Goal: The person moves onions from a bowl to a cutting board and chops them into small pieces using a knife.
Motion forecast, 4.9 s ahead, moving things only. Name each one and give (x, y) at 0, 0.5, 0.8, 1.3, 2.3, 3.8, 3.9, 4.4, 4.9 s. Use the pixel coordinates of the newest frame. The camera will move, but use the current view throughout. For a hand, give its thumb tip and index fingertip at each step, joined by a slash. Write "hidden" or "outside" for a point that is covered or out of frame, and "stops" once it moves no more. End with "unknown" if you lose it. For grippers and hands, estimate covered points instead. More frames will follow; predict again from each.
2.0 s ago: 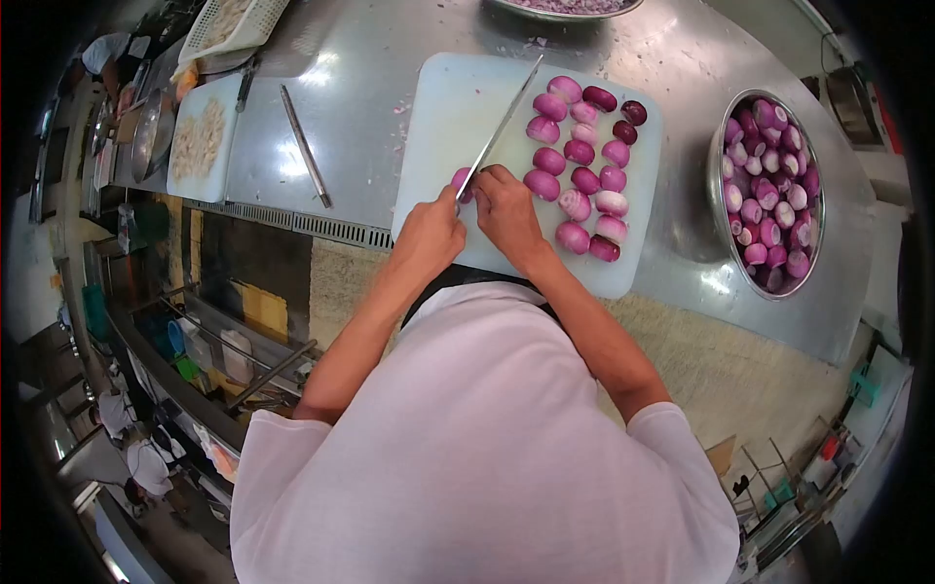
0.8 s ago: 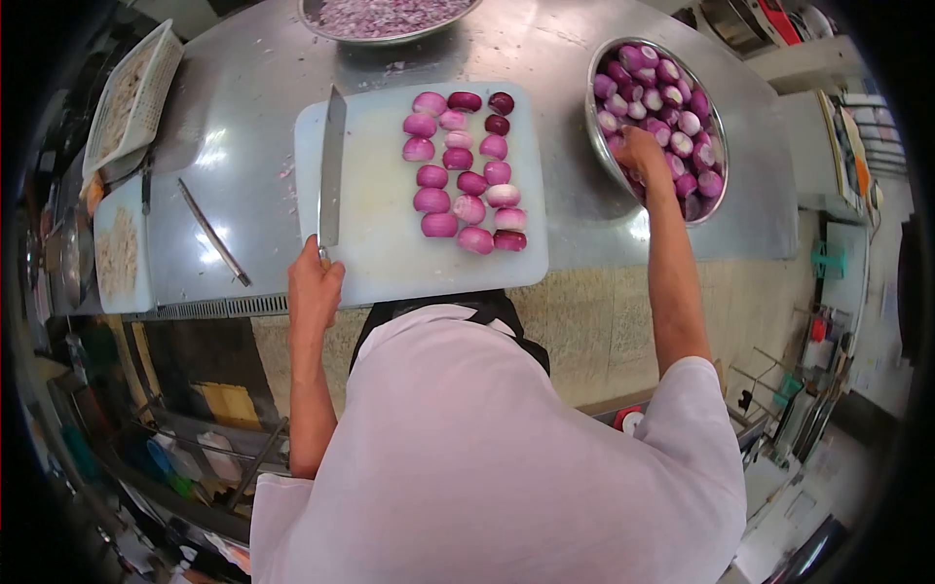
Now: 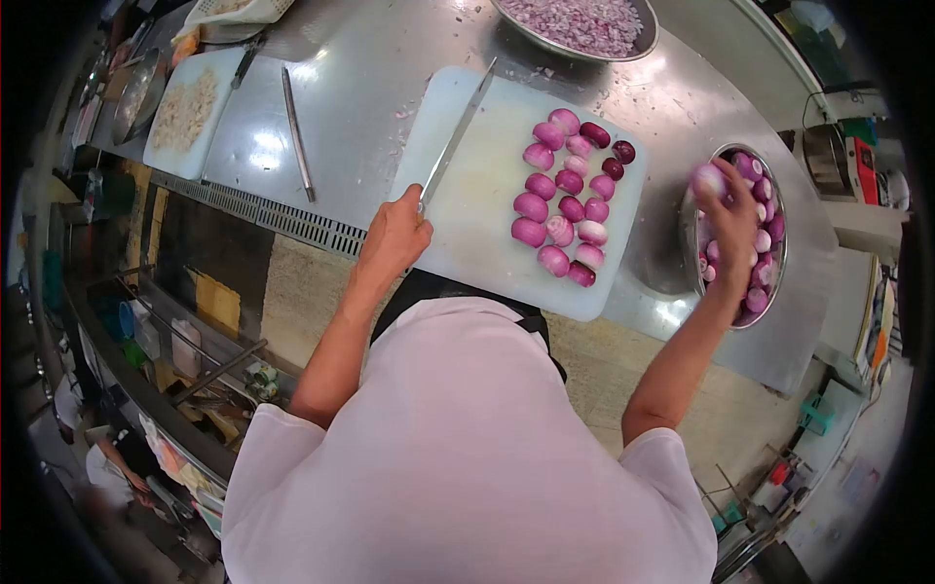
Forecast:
steel kitchen knife: (457, 136) (448, 149) (455, 180) (451, 147) (479, 142) (425, 126) (425, 123) (434, 136) (474, 128)
peeled red onion: (709, 181) (473, 169) (471, 170) (454, 200) (455, 203) (519, 248) hidden hidden hidden
red onion half: hidden hidden hidden hidden (448, 162) (448, 162) (448, 162) (454, 202) (454, 204)
left hand: (423, 217)/(414, 201) (411, 242)/(401, 227) (406, 273)/(399, 253) (415, 229)/(408, 218) (439, 234)/(430, 219) (405, 210)/(402, 196) (404, 208)/(400, 194) (407, 218)/(401, 205) (442, 216)/(433, 195)
right hand: (698, 182)/(710, 156) (491, 160)/(489, 149) (487, 162)/(484, 158) (456, 203)/(451, 176) (473, 194)/(466, 190) (519, 262)/(507, 238) (480, 232)/(473, 203) (458, 208)/(456, 187) (471, 199)/(463, 192)

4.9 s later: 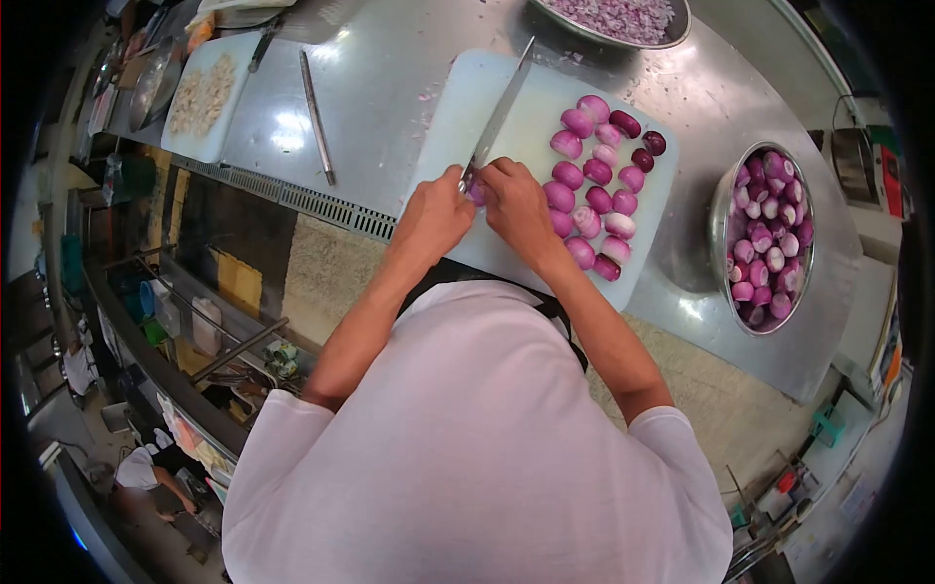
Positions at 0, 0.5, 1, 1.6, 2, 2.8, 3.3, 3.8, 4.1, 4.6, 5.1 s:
steel kitchen knife: (498, 114) (503, 126) (507, 125) (449, 116) (450, 117) (587, 143) (601, 147) (583, 139) (507, 124) (466, 143) (476, 172)
red onion half: (558, 222) (558, 222) (558, 222) (558, 222) (558, 222) (566, 223) (581, 224) stops
peeled red onion: hidden hidden hidden (549, 245) (549, 245) (564, 249) (568, 247) stops
red onion half: (476, 191) (481, 193) (482, 193) (517, 244) (537, 274) hidden hidden (592, 272) stops
peeled red onion: hidden hidden hidden hidden hidden hidden hidden hidden (733, 211) (712, 162) (501, 161)
bunch of halved red onions: (600, 178) (600, 178) (600, 178) (600, 178) (600, 178) (607, 179) (618, 180) stops
left hand: (464, 204)/(455, 181) (475, 211)/(466, 191) (473, 219)/(462, 203) (432, 201)/(429, 183) (428, 203)/(425, 184) (570, 237)/(559, 213) (587, 241)/(572, 217) (553, 219)/(553, 200) (470, 205)/(475, 195) (432, 224)/(427, 217) (431, 255)/(419, 244)
right hand: (495, 186)/(486, 179) (496, 191)/(492, 186) (500, 191)/(496, 187) (467, 215)/(463, 203) (547, 294)/(538, 283) (548, 249)/(581, 222) (574, 247)/(594, 223) (641, 250)/(679, 234) (733, 207)/(747, 201) (691, 165)/(719, 145) (518, 168)/(519, 152)

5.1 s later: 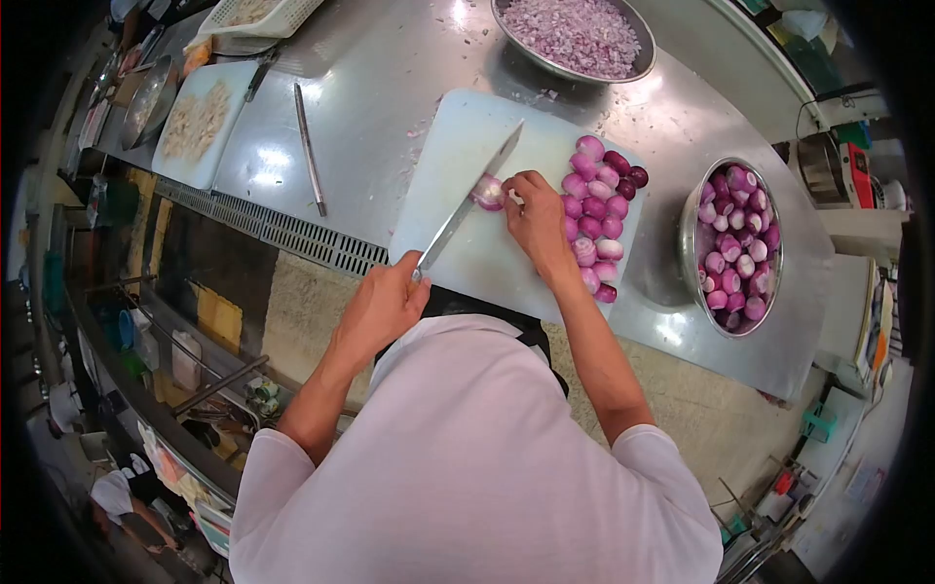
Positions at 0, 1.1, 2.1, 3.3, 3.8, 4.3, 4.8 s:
steel kitchen knife: (467, 201) (488, 163) (513, 160) (377, 150) (444, 161) (490, 148) (503, 147)
peeled red onion: (489, 191) (468, 222) (478, 225) (562, 129) stops
red onion half: hidden (443, 167) (443, 167) (443, 167) (470, 208) stops
left hand: (427, 279)/(415, 270) (450, 242)/(439, 234) (469, 239)/(464, 224) (378, 236)/(377, 223) (419, 242)/(418, 226) (447, 226)/(439, 216) (464, 215)/(456, 204)
right hand: (503, 199)/(503, 184) (485, 217)/(479, 210) (492, 225)/(488, 220) (444, 167)/(435, 143) (481, 204)/(471, 193) (483, 201)/(476, 196) (486, 203)/(480, 199)

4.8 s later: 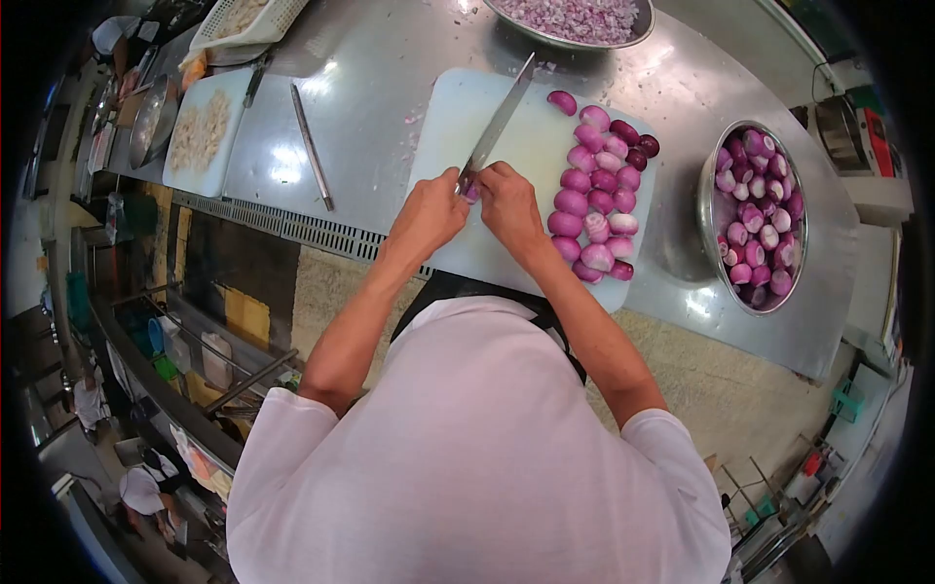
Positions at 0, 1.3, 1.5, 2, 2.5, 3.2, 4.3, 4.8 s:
steel kitchen knife: (497, 124) (428, 137) (451, 148) (455, 160) (463, 164) (468, 167) (478, 173) (464, 168)
red onion half: (472, 190) (474, 158) (471, 154) (470, 154) (476, 155) stops
left hand: (463, 198)/(454, 187) (415, 198)/(407, 201) (435, 215)/(426, 213) (428, 230)/(420, 225) (425, 244)/(419, 235) (424, 243)/(420, 233) (428, 244)/(425, 231) (421, 240)/(416, 230)
right hand: (487, 183)/(481, 179) (486, 157)/(474, 150) (485, 157)/(471, 147) (486, 158)/(476, 149) (490, 154)/(483, 147) (494, 154)/(490, 149) (501, 161)/(498, 159) (501, 158)/(495, 156)

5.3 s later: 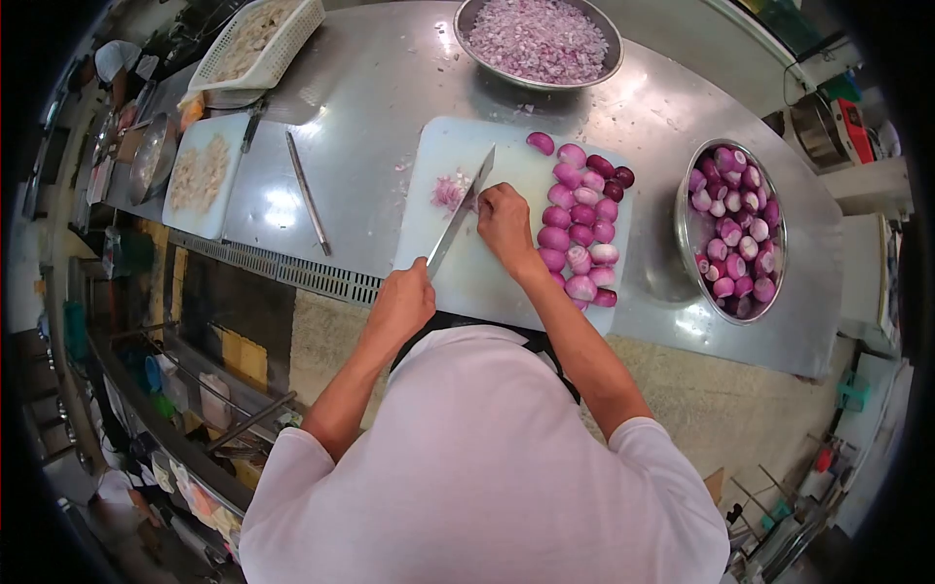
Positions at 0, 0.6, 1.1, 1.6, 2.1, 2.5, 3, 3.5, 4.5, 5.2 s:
steel kitchen knife: (460, 213) (454, 214) (461, 221) (470, 218) (457, 224) (456, 205) (463, 208) (469, 206) (480, 216) (484, 218)
peeled red onion: (541, 142) (541, 142) (541, 142) (541, 142) (538, 140) (484, 197) stops
left hand: (424, 282)/(421, 269) (422, 283)/(417, 269) (429, 286)/(425, 274) (436, 286)/(431, 269) (425, 281)/(417, 279) (433, 269)/(428, 249) (437, 279)/(431, 258) (435, 273)/(430, 251) (428, 290)/(428, 276) (430, 289)/(431, 274)
right hand: (488, 199)/(482, 193) (492, 201)/(483, 197) (490, 204)/(486, 200) (500, 207)/(496, 205) (546, 140)/(541, 129) (488, 193)/(485, 186) (494, 198)/(489, 189) (496, 196)/(492, 190) (503, 203)/(501, 197) (505, 206)/(504, 203)

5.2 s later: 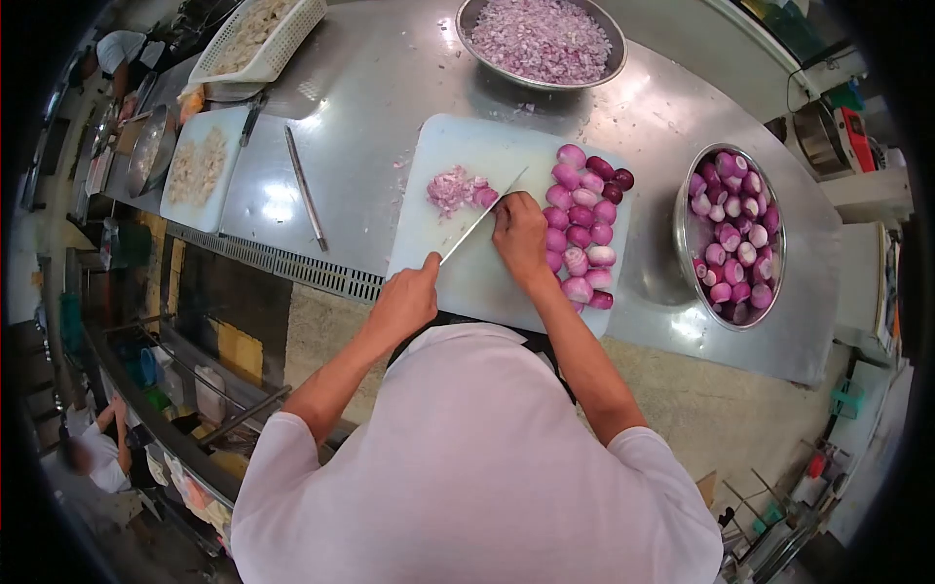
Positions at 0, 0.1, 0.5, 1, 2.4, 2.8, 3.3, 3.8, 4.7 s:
steel kitchen knife: (481, 218) (476, 214) (467, 208) (477, 213) (472, 225) (477, 225) (493, 231) (480, 246) (465, 208)
red onion half: (549, 260) (549, 260) (549, 260) (549, 260) (549, 260) (549, 260) (549, 260) (529, 263) (482, 207)
peeled red onion: (486, 197) (484, 195) (489, 199) (493, 201) (494, 204) (497, 203) (460, 187) stops
left hand: (425, 288)/(427, 273) (426, 285)/(427, 269) (421, 280)/(424, 257) (429, 283)/(430, 269) (433, 289)/(433, 264) (435, 291)/(435, 267) (446, 291)/(447, 273) (433, 299)/(433, 279) (432, 275)/(430, 256)
right hand: (503, 206)/(502, 203) (507, 205)/(504, 202) (500, 202)/(496, 198) (503, 199)/(499, 196) (505, 205)/(501, 201) (507, 210)/(501, 206) (557, 235)/(556, 230) (536, 267)/(536, 257) (494, 209)/(485, 196)

